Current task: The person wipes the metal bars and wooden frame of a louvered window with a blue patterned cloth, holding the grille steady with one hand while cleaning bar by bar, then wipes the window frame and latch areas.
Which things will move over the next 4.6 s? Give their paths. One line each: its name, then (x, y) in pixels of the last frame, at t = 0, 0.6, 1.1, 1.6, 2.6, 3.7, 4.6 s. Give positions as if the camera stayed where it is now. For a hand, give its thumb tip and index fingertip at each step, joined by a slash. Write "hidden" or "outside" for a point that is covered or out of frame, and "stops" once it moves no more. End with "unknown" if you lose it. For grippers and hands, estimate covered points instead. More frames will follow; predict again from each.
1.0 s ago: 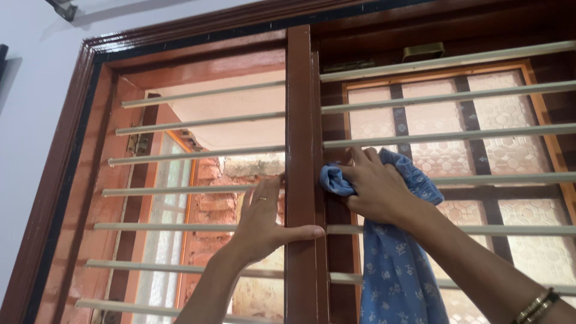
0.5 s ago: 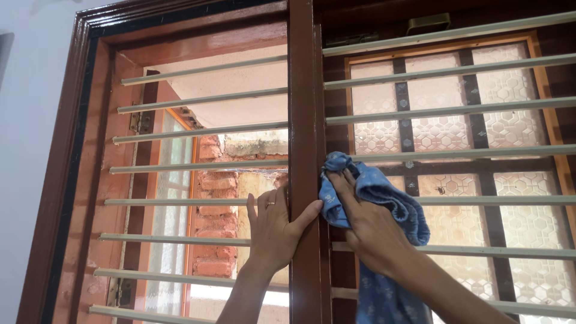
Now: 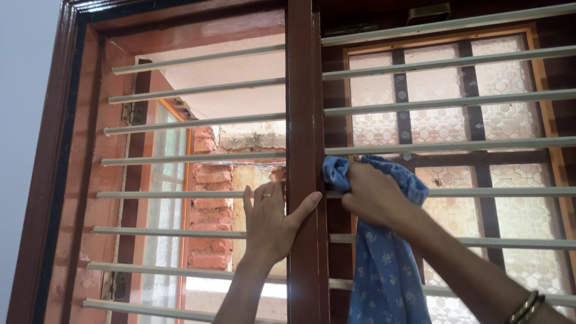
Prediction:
blue patterned cloth: (383, 236) (384, 247) (387, 248) (375, 248) (388, 272) (393, 304) (396, 301)
left hand: (319, 197)/(293, 192) (318, 197)/(292, 197) (313, 198)/(292, 197) (312, 197)/(295, 200) (312, 229)/(281, 185) (309, 235)/(288, 245) (308, 239)/(290, 243)
right hand: (356, 200)/(356, 190) (362, 217)/(333, 162) (359, 209)/(341, 193) (355, 212)/(331, 162) (370, 255)/(337, 215) (358, 258)/(336, 223) (359, 259)/(335, 231)

